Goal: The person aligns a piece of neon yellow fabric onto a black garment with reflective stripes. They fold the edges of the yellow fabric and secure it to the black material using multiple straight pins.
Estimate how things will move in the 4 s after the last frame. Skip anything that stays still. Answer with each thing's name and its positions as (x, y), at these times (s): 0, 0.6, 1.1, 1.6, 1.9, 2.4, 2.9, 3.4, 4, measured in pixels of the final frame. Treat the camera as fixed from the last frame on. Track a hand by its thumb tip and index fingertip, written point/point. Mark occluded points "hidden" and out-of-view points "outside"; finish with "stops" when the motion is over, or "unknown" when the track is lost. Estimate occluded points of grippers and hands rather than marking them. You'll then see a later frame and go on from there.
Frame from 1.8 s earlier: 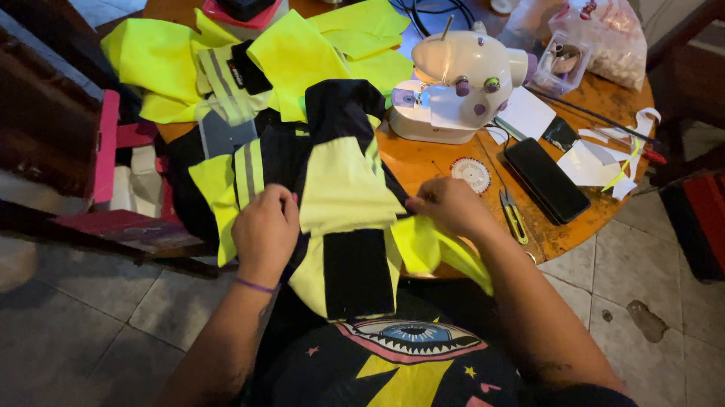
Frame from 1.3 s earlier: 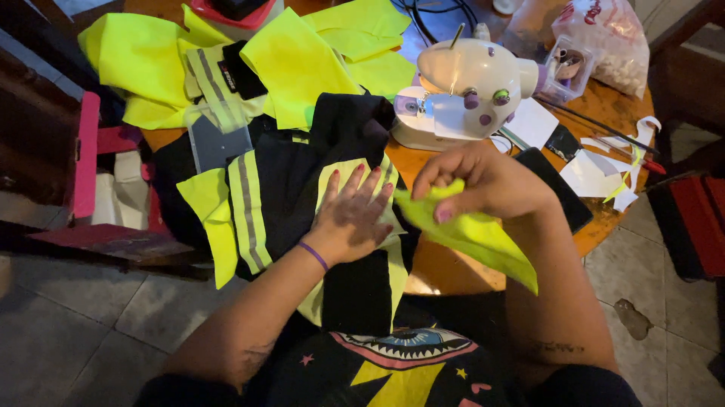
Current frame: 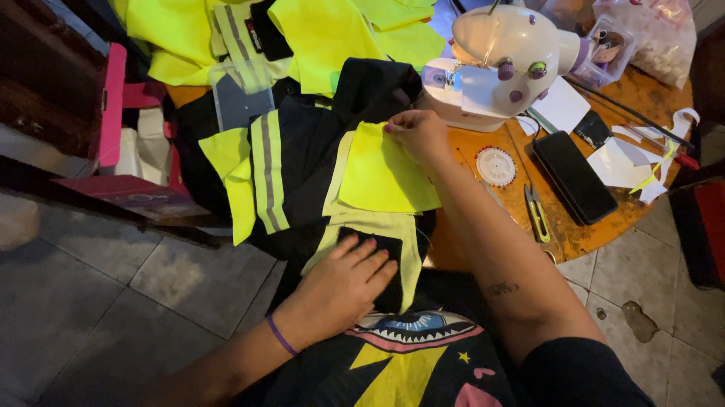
neon yellow trapezoid fabric piece: (385, 173) (380, 193) (388, 190) (378, 190) stops
left hand: (374, 300)/(396, 264) (381, 306)/(393, 278) (320, 236)/(324, 247) (321, 236)/(324, 238) (316, 235)/(316, 239) (320, 223)/(310, 246) (306, 374)/(342, 386) (334, 229)/(336, 223) (329, 225)/(334, 226)
right hand: (387, 127)/(386, 122) (348, 232)/(354, 201) (339, 230)/(341, 221) (330, 228)/(335, 229) (318, 230)/(324, 232) (318, 230)/(326, 234) (320, 231)/(325, 230) (394, 233)/(391, 216) (413, 235)/(406, 228)

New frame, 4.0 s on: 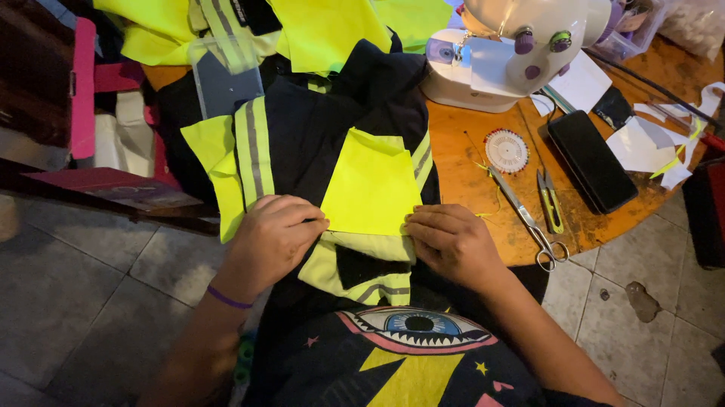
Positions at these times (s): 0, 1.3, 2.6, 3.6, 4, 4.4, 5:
left hand: (321, 225)/(326, 227) (320, 232)/(322, 232) (392, 280)/(406, 227) (386, 191)/(390, 173) (397, 208)/(391, 151) (401, 213)/(394, 150) (407, 208)/(395, 146)
right hand: (412, 235)/(404, 228) (424, 236)/(427, 241) (386, 144)/(384, 137) (391, 146)/(395, 122) (399, 142)/(400, 125) (399, 138)/(403, 124) (399, 139)/(411, 137)

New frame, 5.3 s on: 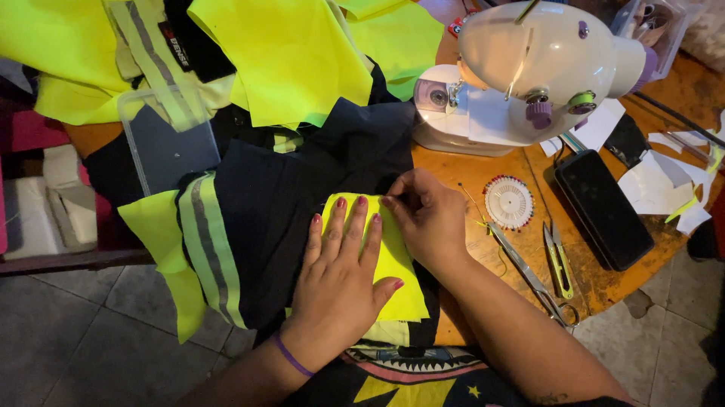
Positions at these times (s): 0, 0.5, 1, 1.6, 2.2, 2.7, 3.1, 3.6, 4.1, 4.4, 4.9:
neon yellow trapezoid fabric piece: (367, 258) (367, 255) (364, 255) (359, 262) (350, 256) (351, 257) (353, 258) (351, 258) (350, 260) (355, 262) (355, 269)
left hand: (399, 284)/(378, 216) (401, 287)/(379, 218) (396, 290)/(372, 218) (350, 322)/(324, 232) (407, 342)/(411, 322) (415, 332)/(412, 327) (414, 339)/(414, 330) (417, 338)/(416, 330) (394, 348)/(418, 330) (309, 345)/(306, 308) (283, 348)/(295, 336)
right hand: (387, 201)/(395, 198) (384, 202)/(374, 196) (384, 207)/(382, 196) (384, 215)/(379, 198) (385, 213)/(384, 197) (387, 213)/(384, 197) (388, 214)/(387, 196) (385, 211)/(394, 206) (383, 211)/(391, 210) stops

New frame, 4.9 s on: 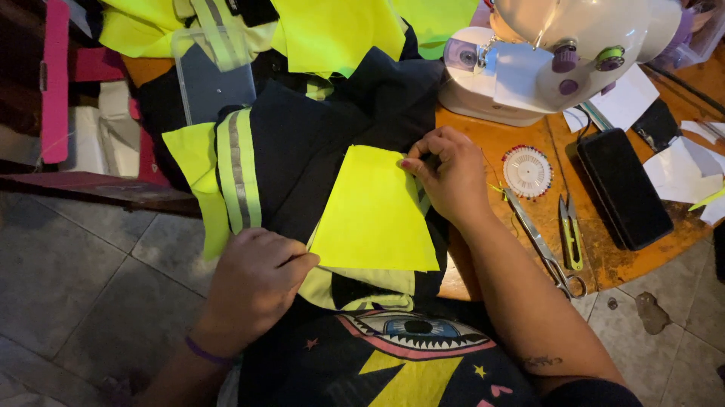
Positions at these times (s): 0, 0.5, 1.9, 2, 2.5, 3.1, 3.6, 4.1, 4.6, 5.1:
left hand: (304, 270)/(316, 260) (302, 261)/(312, 251) (293, 263)/(275, 259) (294, 265)/(280, 286) (296, 247)/(281, 267) (317, 248)/(329, 243) (315, 250)/(324, 245) (313, 254)/(322, 245) (314, 261)/(320, 244) (307, 266)/(315, 244)
right hand: (403, 162)/(409, 162) (415, 276)/(420, 245) (427, 288)/(444, 264) (434, 277)/(440, 265) (464, 268)/(459, 266) (435, 273)/(420, 266) (426, 267)/(415, 264) (434, 268)/(434, 263) (438, 280)/(429, 270) (440, 284)/(429, 276)

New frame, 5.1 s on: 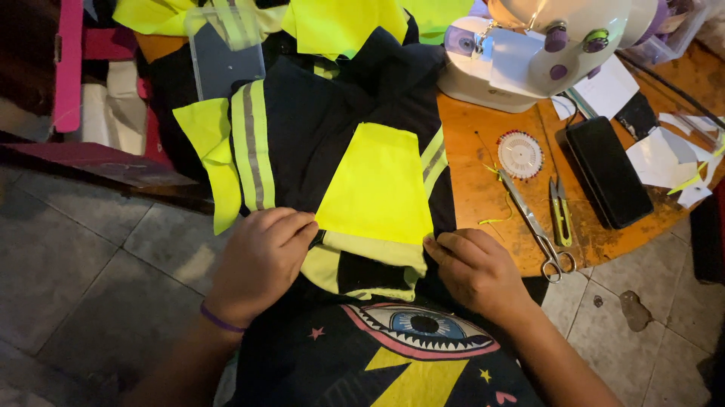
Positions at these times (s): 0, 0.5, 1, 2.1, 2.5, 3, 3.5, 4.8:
left hand: (312, 237)/(319, 217) (315, 235)/(321, 225) (326, 237)/(327, 227) (385, 241)/(386, 232) (380, 230)/(385, 226) (368, 244)/(381, 228) (358, 247)/(376, 228) (316, 230)/(329, 203)
right hand: (439, 254)/(429, 248) (436, 251)/(428, 241) (432, 256)/(430, 248) (409, 239)/(405, 234) (420, 238)/(407, 232) (417, 244)/(408, 236) (429, 241)/(422, 235) (427, 242)/(417, 241)

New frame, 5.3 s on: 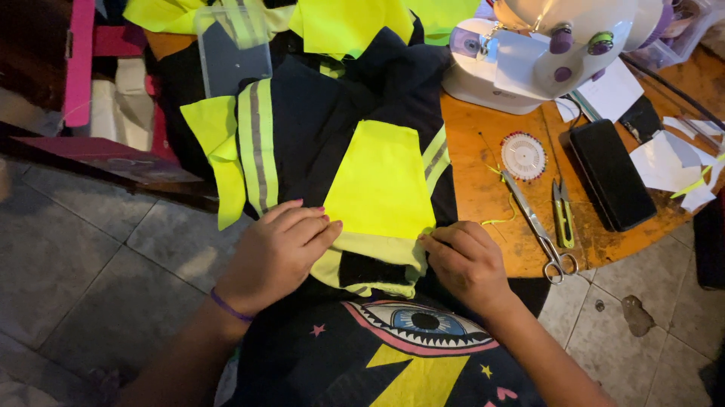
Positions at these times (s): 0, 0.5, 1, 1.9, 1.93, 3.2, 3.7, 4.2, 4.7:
straight pin: hidden hidden hidden hidden hidden hidden hidden (490, 224) (423, 237)
left hand: (328, 238)/(338, 227) (385, 267)/(407, 237) (377, 270)/(402, 234) (377, 267)/(403, 237) (377, 268)/(403, 237) (371, 263)/(396, 237) (369, 263)/(397, 242) (370, 259)/(400, 234) (374, 260)/(403, 236)
right hand: (430, 240)/(421, 242) (431, 248)/(425, 248) (434, 250)/(424, 236) (431, 252)/(417, 236) (430, 253)/(417, 236) (431, 256)/(420, 240) (499, 238)/(495, 235) (498, 233)/(497, 232) (438, 238)/(428, 227)

